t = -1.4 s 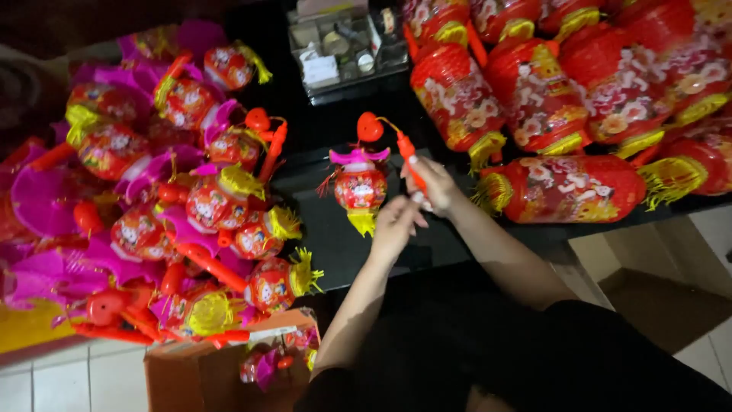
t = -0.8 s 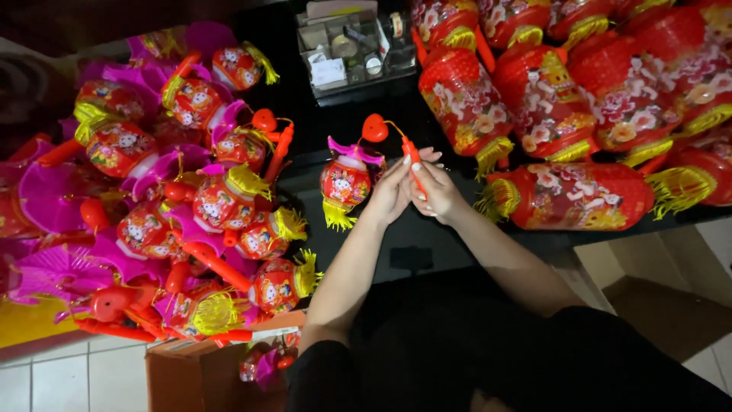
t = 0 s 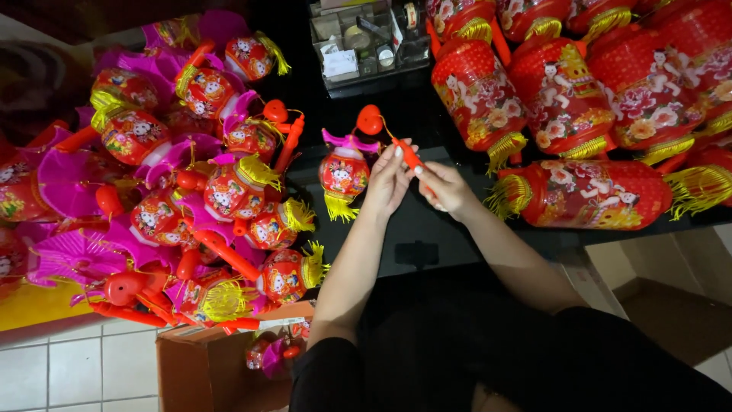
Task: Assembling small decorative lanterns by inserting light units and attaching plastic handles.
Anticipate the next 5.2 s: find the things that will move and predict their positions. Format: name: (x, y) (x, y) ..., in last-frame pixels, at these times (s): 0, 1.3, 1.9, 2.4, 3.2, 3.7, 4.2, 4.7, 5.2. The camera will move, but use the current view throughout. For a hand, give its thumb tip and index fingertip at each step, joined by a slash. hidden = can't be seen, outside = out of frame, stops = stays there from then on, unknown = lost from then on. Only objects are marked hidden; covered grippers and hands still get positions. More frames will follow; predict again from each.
left hand: (399, 151)/(408, 140) (387, 146)/(394, 136) stops
right hand: (419, 168)/(416, 180) (431, 166)/(440, 180) (438, 164)/(440, 178) (429, 165)/(435, 160) (428, 165)/(429, 164) (424, 169)/(430, 156) (422, 167)/(428, 164) (420, 169)/(430, 154) (424, 164)/(430, 164)

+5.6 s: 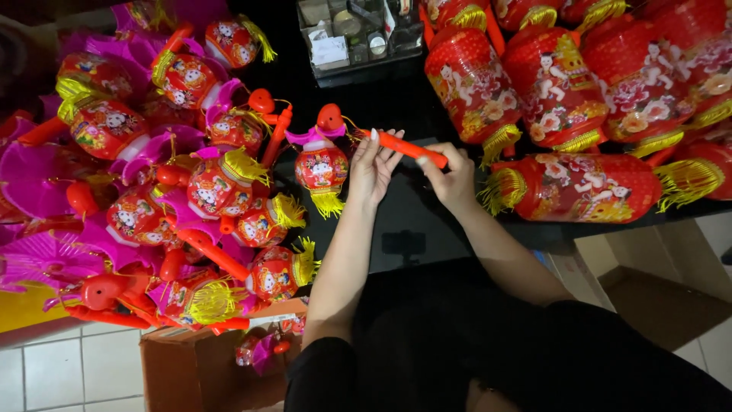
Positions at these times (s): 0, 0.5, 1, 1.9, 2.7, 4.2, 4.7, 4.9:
red plastic handle tube: (415, 151) (411, 153) (378, 190) (430, 118) (392, 149) (393, 151) (396, 150) (399, 146)
blue and white battery: hidden hidden (372, 147) (382, 155) hidden hidden hidden (389, 153)
blue and white battery: hidden hidden hidden (389, 152) hidden (402, 140) stops
left hand: (376, 135)/(382, 132) (373, 133)/(379, 132) (358, 132)/(373, 126) (376, 130)/(392, 128) (373, 128)/(383, 127) (361, 134)/(367, 123) (362, 131)/(366, 121) (366, 132)/(370, 118)
right hand: (416, 158)/(422, 151) (416, 164)/(428, 152) (381, 209)/(375, 212) (446, 108)/(438, 99) (385, 161)/(385, 132) (398, 159)/(396, 158) (398, 156)/(396, 153) (405, 152)/(405, 149)

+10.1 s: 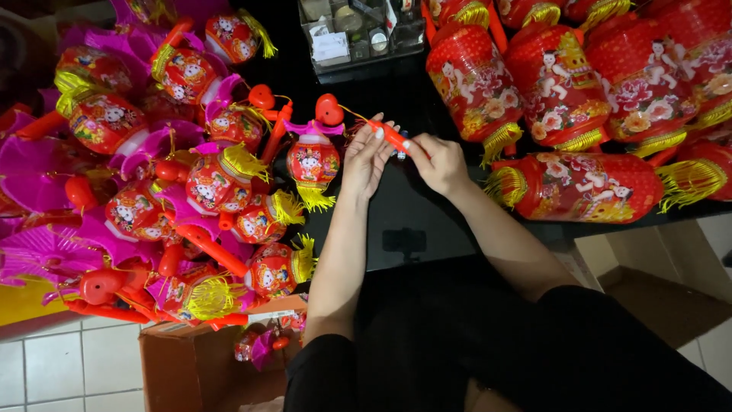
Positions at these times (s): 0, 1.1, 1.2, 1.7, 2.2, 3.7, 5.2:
small red lantern with magenta roof: (312, 161) (312, 161) (313, 161) (312, 161) (311, 161) (367, 188) (273, 337)
red plastic handle tube: (398, 141) (396, 145) (397, 146) (403, 145) (404, 144) (389, 187) hidden
small red lantern with magenta roof: (218, 183) (218, 183) (218, 183) (218, 183) (218, 183) (218, 183) (190, 210)
left hand: (382, 132)/(381, 115) (379, 133)/(381, 119) (380, 132)/(381, 118) (380, 132)/(379, 120) (381, 134)/(381, 120) (350, 257)/(304, 223) (264, 276)/(231, 283)
right hand: (408, 144)/(410, 148) (403, 148)/(400, 124) (406, 146)/(401, 132) (398, 154)/(405, 127) (395, 158)/(409, 125) (395, 199)/(359, 182) (231, 225)/(169, 174)

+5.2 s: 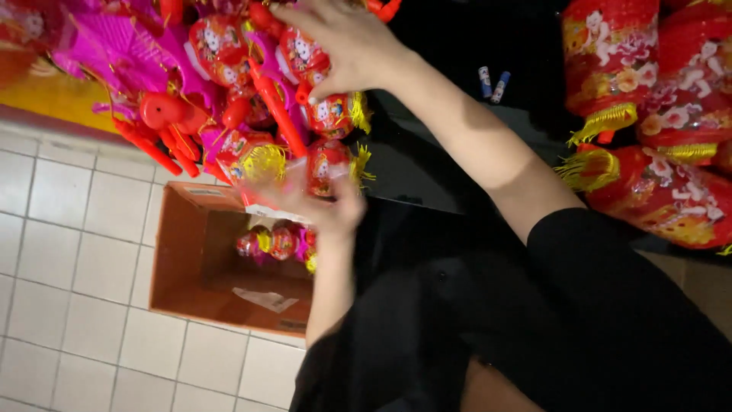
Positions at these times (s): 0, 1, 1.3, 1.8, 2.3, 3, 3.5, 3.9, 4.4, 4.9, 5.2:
small red lantern with magenta roof: (307, 51) (548, 16) (638, 2) (529, 62) (531, 64) (527, 58) (523, 64) (515, 53) (518, 51) (520, 51) (520, 44)
left hand: (338, 165)/(307, 157) (443, 94)/(382, 91) (482, 38)/(472, 36) (466, 35)/(480, 31) (487, 78)/(505, 27) (493, 77)/(501, 38) (487, 65)/(501, 35) (477, 60)/(482, 37) (499, 72)/(500, 25) (496, 84)/(492, 28) (485, 76)/(485, 37)

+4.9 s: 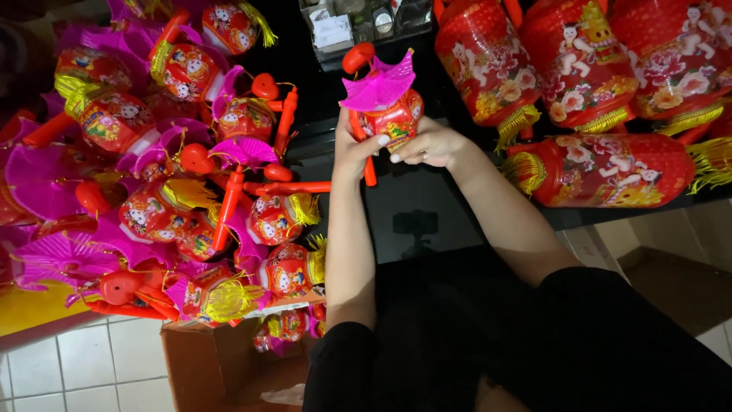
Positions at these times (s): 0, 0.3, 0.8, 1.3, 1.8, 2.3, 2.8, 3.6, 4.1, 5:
small red lantern with magenta roof: (389, 111) (385, 107) (350, 106) (386, 113) (383, 121) (396, 120) (407, 104) (419, 119) (401, 110) (363, 165)
left hand: (389, 137)/(365, 94) (378, 135)/(365, 102) (353, 135)/(350, 102) (388, 140)/(364, 102) (371, 146)/(362, 104) (379, 136)/(362, 106) (406, 147)/(389, 114) (329, 122)/(332, 93) (325, 115)/(307, 95) (314, 113)/(307, 91)
right hand: (394, 158)/(385, 138) (390, 156)/(387, 141) (401, 170)/(378, 164) (408, 121)/(414, 90) (428, 88)/(429, 88) (398, 150)/(410, 60) (404, 128)/(424, 63) (430, 150)/(429, 76) (391, 141)/(431, 67) (361, 178)/(375, 140)

